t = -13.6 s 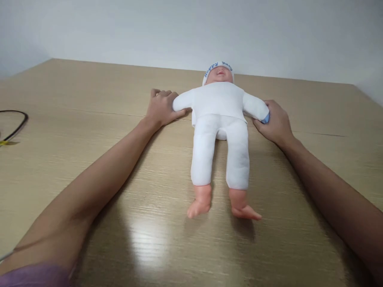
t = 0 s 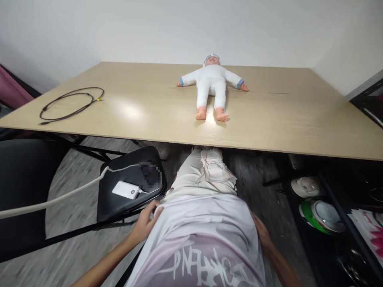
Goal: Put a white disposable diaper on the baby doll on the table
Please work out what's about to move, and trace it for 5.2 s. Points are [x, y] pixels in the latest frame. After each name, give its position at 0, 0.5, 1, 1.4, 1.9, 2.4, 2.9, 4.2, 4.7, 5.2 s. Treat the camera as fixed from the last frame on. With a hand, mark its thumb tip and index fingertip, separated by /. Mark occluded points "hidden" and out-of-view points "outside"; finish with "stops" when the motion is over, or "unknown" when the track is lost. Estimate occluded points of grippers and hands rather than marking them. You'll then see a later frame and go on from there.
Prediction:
baby doll in white outfit: [212, 82] [212, 82] [212, 82] [212, 82] [212, 82] [212, 82] [211, 81] [203, 58] [204, 56] [209, 72]
white disposable diaper: [215, 168] [215, 168] [217, 167] [208, 170] [209, 151] [205, 136] [204, 137] hidden [206, 96] [208, 91]
left hand: [162, 206]/[160, 211] [162, 186]/[167, 190] unknown

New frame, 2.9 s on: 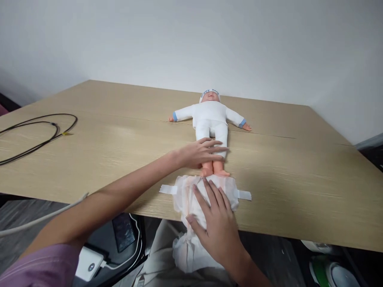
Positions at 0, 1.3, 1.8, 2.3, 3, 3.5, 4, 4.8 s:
baby doll in white outfit: [211, 123] [202, 106] [204, 106] [210, 122] [206, 146] stops
white disposable diaper: [200, 215] hidden [205, 148] [208, 149] [206, 151] [211, 132] [209, 123] [205, 148]
left hand: [204, 161]/[225, 163] [214, 126]/[230, 115] [214, 130]/[231, 119] [202, 150]/[210, 141] [193, 169]/[200, 149] [197, 120]/[197, 123] [204, 105]/[198, 112] [197, 114]/[196, 117]

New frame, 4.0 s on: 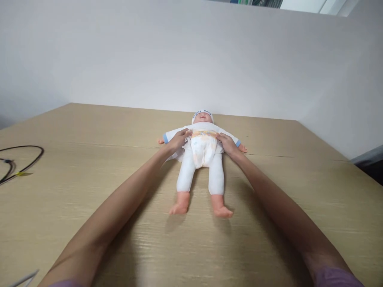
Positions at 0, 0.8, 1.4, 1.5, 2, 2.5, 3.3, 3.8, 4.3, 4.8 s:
white disposable diaper: [203, 148] [200, 178] [203, 184] [203, 184] [203, 185] [203, 187] [198, 183] [196, 185] [200, 183] [201, 184]
left hand: [197, 130]/[191, 137] [189, 145]/[188, 146] [225, 177]/[221, 164] [225, 178]/[221, 163] [224, 178]/[221, 163] [222, 177]/[220, 164] [171, 178]/[162, 178] [170, 164]/[159, 176] unknown
right hand: [215, 133]/[217, 139] [232, 177]/[231, 176] [228, 181]/[236, 187] [233, 180]/[240, 187] [225, 166]/[234, 173] [220, 169]/[220, 166] [201, 177]/[190, 169] [174, 171]/[180, 180] [191, 156]/[198, 165] [192, 161]/[197, 165]

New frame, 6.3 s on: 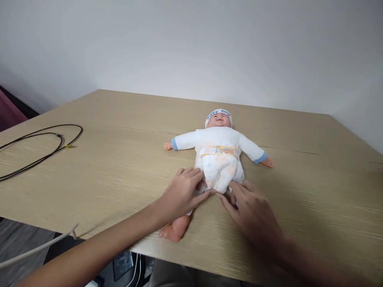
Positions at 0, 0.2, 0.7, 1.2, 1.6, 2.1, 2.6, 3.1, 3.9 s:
left hand: [214, 193]/[201, 190] [212, 190]/[203, 190] [212, 191]/[203, 192] [209, 187]/[195, 175] [212, 186]/[207, 182] [206, 176]/[204, 177] [205, 178]/[197, 173] [212, 181]/[213, 180] [209, 194]/[209, 184]
right hand: [222, 193]/[230, 200] [224, 191]/[226, 197] [223, 195]/[225, 196] [227, 191]/[239, 184] [227, 189]/[230, 188] [229, 187]/[230, 189] [229, 187]/[227, 186] [228, 184]/[229, 191] [225, 194]/[231, 194]

